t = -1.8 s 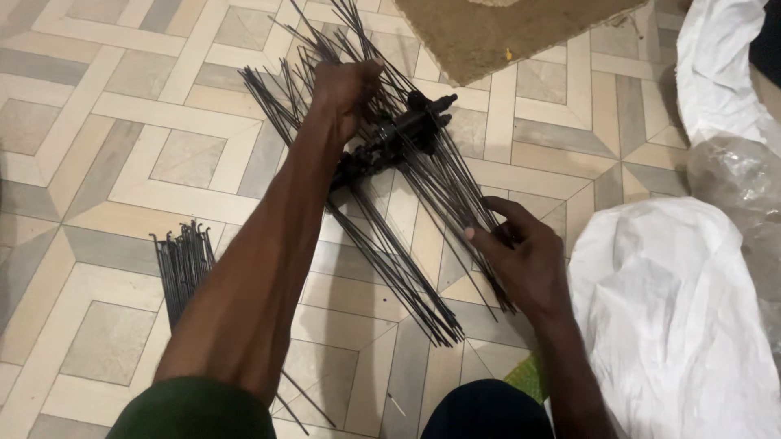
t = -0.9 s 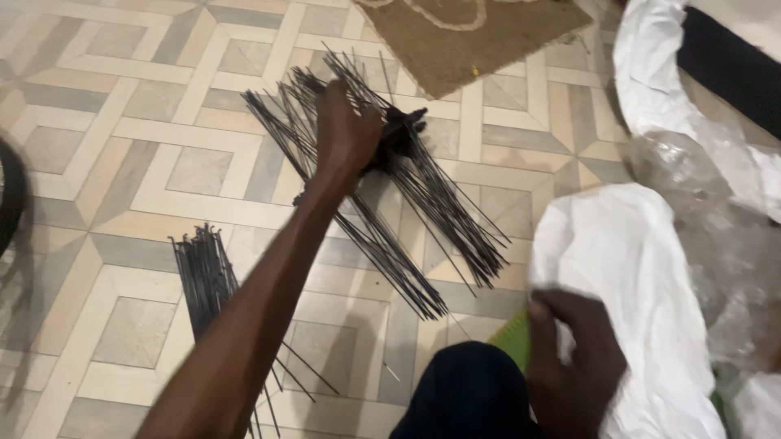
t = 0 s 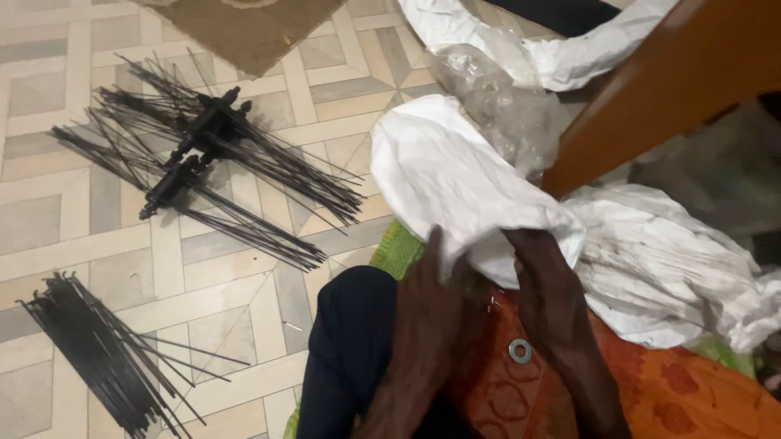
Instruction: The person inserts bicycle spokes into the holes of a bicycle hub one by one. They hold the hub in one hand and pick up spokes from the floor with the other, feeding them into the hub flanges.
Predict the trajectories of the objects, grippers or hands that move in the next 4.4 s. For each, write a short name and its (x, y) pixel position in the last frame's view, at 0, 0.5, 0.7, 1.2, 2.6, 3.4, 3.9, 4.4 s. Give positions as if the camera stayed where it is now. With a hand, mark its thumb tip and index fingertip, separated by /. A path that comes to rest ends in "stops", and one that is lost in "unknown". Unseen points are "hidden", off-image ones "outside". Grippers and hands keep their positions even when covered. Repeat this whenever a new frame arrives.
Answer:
white woven sack: (470, 189) (471, 179) (474, 190) (469, 199) (427, 173) (468, 187) stops
black hub with silver end: hidden hidden hidden hidden (492, 237) (363, 236) (166, 400) (203, 373)
clear plastic hub wrapper: hidden hidden hidden hidden (459, 196) (346, 221) (159, 382) (179, 369)
left hand: (469, 269)/(450, 239) (429, 191)/(412, 196) (447, 178)/(430, 180) (417, 213)/(417, 157) (382, 196)/(348, 139) (278, 248)/(339, 238) (116, 378)/(161, 343) (162, 366)/(175, 341)
right hand: (521, 262)/(510, 227) (529, 224)/(554, 190) (503, 237)/(542, 201) (479, 243)/(460, 238) (488, 269)/(458, 231) (427, 231)/(410, 200) (202, 405)/(194, 398) (172, 343)/(188, 340)

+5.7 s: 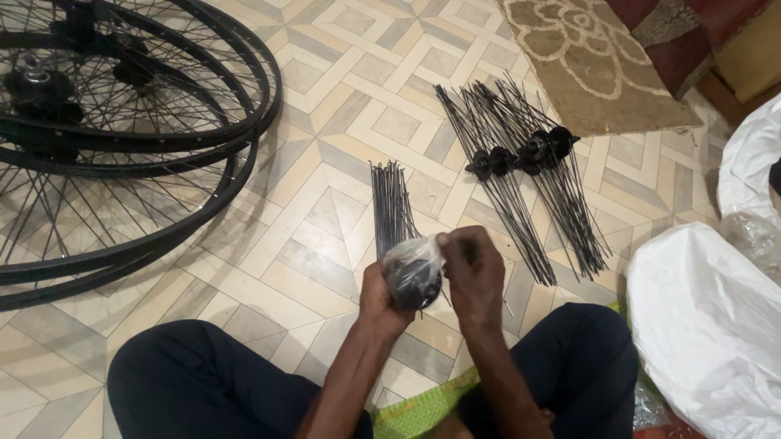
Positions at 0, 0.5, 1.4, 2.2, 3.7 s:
black hub with silver end: (412, 279) (394, 284) (373, 263) (395, 279) (469, 253)
clear plastic hub wrapper: (414, 263) (402, 267) (381, 262) (403, 267) (412, 276)
left hand: (400, 253)/(416, 243) (376, 239)/(401, 247) (356, 248)/(375, 232) (381, 257)/(399, 246) (410, 248)/(396, 211)
right hand: (441, 236)/(446, 247) (418, 291)/(422, 274) (403, 316)/(409, 287) (407, 308)/(430, 236) (508, 246)/(498, 241)

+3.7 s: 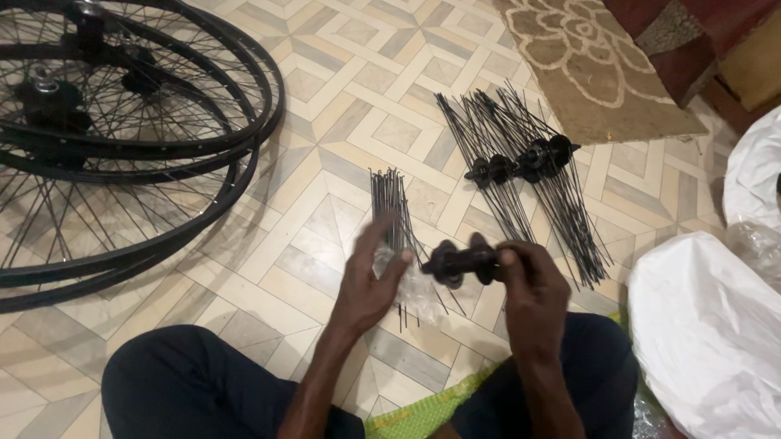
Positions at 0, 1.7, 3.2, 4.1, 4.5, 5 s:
black hub with silver end: (466, 261) (341, 234) (385, 197) (405, 175) (414, 186) (418, 192)
handful of black spokes: hidden hidden (460, 274) (626, 164) (615, 156) (603, 162)
left hand: (407, 256)/(394, 218) (342, 223)/(350, 233) (394, 215)/(393, 193) (405, 186)/(413, 159) (411, 196)/(421, 167) (413, 205)/(425, 178)
right hand: (505, 254)/(495, 250) (689, 248)/(728, 234) (458, 255)/(455, 247) (603, 154)/(619, 123) (598, 135)/(622, 118) (587, 146)/(603, 127)

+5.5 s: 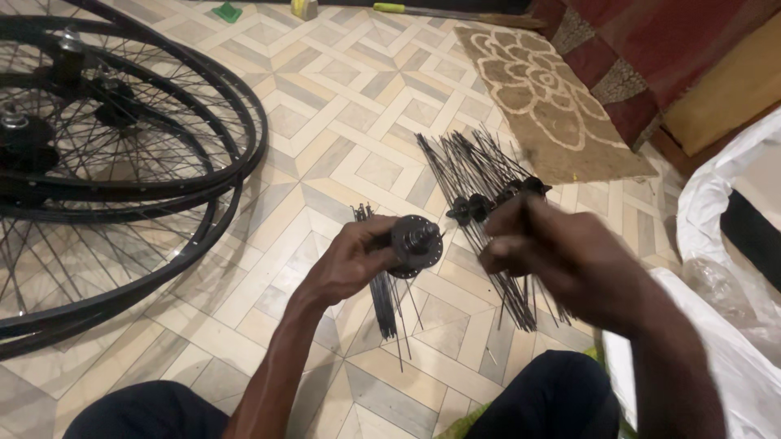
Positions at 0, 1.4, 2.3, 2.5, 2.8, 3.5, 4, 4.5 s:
black hub with silver end: (414, 245) (416, 256) (409, 241) (418, 249) (414, 237) (409, 228) (407, 228) (410, 234)
handful of black spokes: (522, 222) (531, 201) (593, 180) (532, 193) (548, 191) (544, 207) (534, 210) (528, 211)
left hand: (412, 253)/(427, 235) (409, 261)/(430, 241) (408, 250)/(420, 226) (415, 259)/(429, 241) (415, 249)/(419, 227) (410, 238)/(412, 214) (405, 239)/(411, 213) (409, 248)/(414, 219)
right hand: (504, 238)/(497, 240) (533, 208)/(530, 204) (594, 160)/(596, 147) (536, 189)/(528, 178) (545, 175)/(540, 165) (537, 198)/(543, 184) (518, 204)/(523, 188) (499, 210)/(502, 190)

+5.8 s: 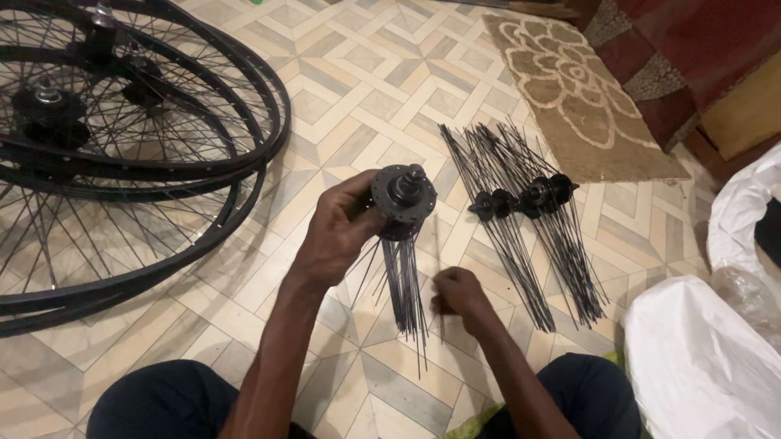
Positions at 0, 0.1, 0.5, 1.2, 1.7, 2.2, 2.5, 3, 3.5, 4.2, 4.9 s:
black hub with silver end: (403, 199) (404, 199) (410, 203) (420, 211) (416, 212) (418, 212) (419, 212) (422, 217) (423, 217) (429, 230) (405, 209)
pair of black spokes: (439, 283) (447, 298) (494, 272) (551, 233) (598, 221) (604, 219) (607, 219) (608, 198) (481, 218) hidden hidden
left hand: (396, 208)/(407, 180) (394, 204)/(409, 178) (398, 209)/(415, 185) (410, 220)/(427, 199) (405, 217)/(421, 196) (405, 219)/(423, 195) (405, 224)/(425, 198) (408, 226)/(430, 202) (410, 221)/(429, 205) (415, 235)/(438, 209) (379, 211)/(404, 183)
right hand: (430, 275)/(431, 281) (450, 275)/(450, 275) (505, 266)/(498, 261) (559, 228)/(556, 215) (603, 210)/(626, 185) (611, 205)/(632, 187) (613, 199)/(633, 182) (544, 198)/(565, 187) (466, 231)/(480, 202) (480, 224)/(427, 222) (466, 339)/(448, 333)

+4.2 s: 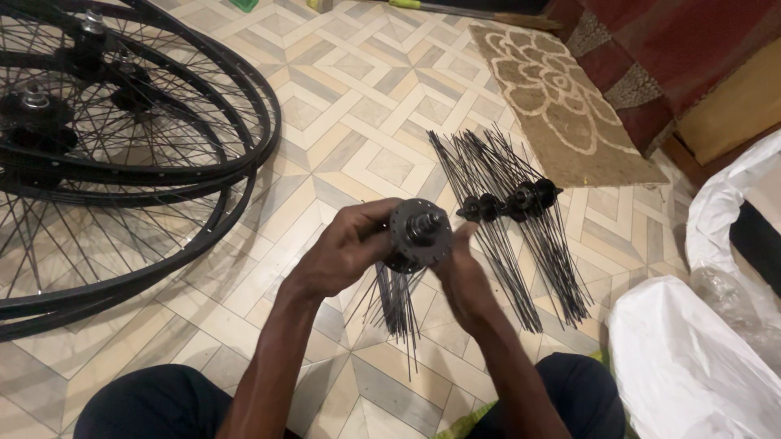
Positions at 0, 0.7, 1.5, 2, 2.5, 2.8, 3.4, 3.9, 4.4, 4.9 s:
black hub with silver end: (417, 233) (393, 212) (354, 192) (312, 170) (331, 184) (346, 199) (368, 209) (378, 214) (385, 215) (391, 219)
handful of black spokes: hidden hidden hidden (401, 275) (452, 286) (491, 278) (490, 293) (581, 206) (553, 198) (632, 187)
left hand: (403, 238)/(426, 213) (369, 214)/(393, 187) (358, 217)/(362, 179) (306, 193)/(307, 151) (326, 207)/(336, 167) (341, 215)/(347, 176) (362, 222)/(372, 191) (371, 227)/(384, 196) (380, 228)/(394, 199) (385, 232)/(399, 205)
right hand: (467, 227)/(416, 226) (455, 340)/(437, 335) (454, 285)/(472, 251) (400, 268)/(407, 263) (446, 267)/(443, 270) (490, 266)/(487, 264) (478, 290)/(480, 274) (551, 200)/(562, 180) (521, 194)/(533, 176) (580, 181)/(577, 164)

